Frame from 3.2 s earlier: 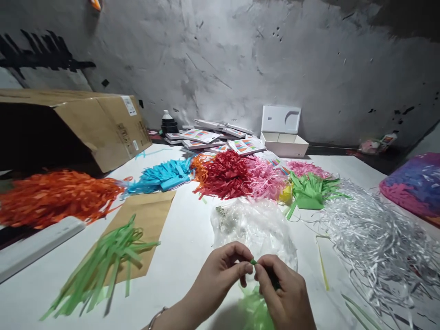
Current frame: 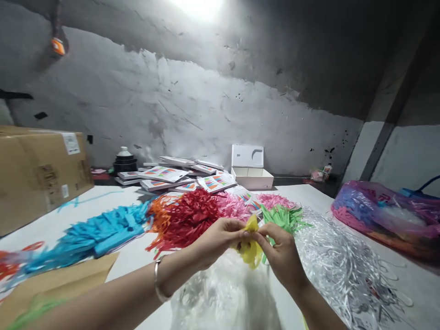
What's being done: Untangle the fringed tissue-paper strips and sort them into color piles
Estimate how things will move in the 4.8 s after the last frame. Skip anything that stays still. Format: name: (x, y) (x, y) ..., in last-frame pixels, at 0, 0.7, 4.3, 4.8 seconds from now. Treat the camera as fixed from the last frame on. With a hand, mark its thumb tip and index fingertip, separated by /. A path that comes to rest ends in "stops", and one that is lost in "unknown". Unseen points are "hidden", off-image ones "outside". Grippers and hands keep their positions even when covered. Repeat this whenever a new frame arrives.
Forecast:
yellow fringed tissue sheet: (251, 242) outside outside outside
left hand: (257, 235)/(254, 241) outside unknown
right hand: (254, 233)/(254, 242) outside outside outside

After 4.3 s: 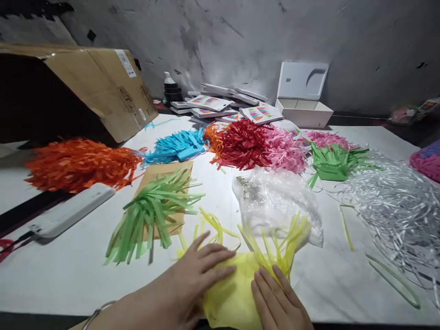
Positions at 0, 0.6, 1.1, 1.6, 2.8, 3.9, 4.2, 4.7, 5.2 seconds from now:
yellow fringed tissue sheet: (237, 286) (245, 267) (251, 271) (244, 259) (244, 259) (241, 262) (249, 262) (245, 261) (246, 265)
right hand: (267, 302)/(252, 286) (264, 298)/(252, 285) (311, 266)/(316, 256) (268, 279)/(258, 276) (261, 269)/(251, 272) (254, 266)/(249, 274) (272, 265)/(266, 268) (253, 264)/(248, 270) (263, 265)/(257, 274)

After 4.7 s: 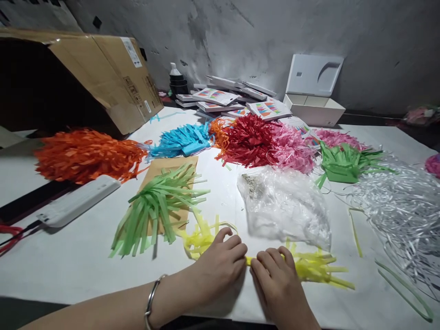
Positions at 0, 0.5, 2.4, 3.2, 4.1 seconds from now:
yellow fringed tissue sheet: (250, 261) (251, 266) (290, 252) (304, 240) (302, 249)
left hand: (245, 261)/(238, 270) (242, 261)/(239, 268) (301, 221)/(296, 228) (300, 195)/(298, 198) (301, 219)/(307, 222)
right hand: (258, 265)/(252, 271) (269, 268)/(262, 276) (306, 238)/(297, 249) (313, 218)/(308, 229) (309, 229)/(304, 239)

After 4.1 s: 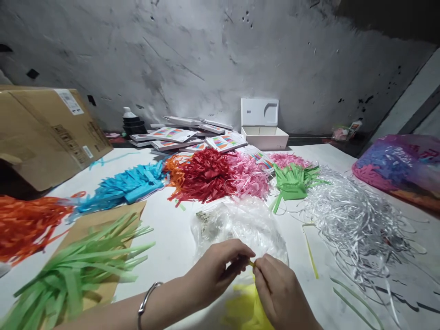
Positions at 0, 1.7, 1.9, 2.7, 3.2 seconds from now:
flat printed tassel packet: (259, 159) (259, 159) (252, 155) (257, 156) (255, 140)
left hand: (246, 260)/(254, 261) (239, 180)/(244, 176) unknown
right hand: (258, 270)/(255, 283) (237, 185)/(237, 181) (253, 170)/(254, 164) (252, 160)/(255, 154) (258, 151)/(261, 145)

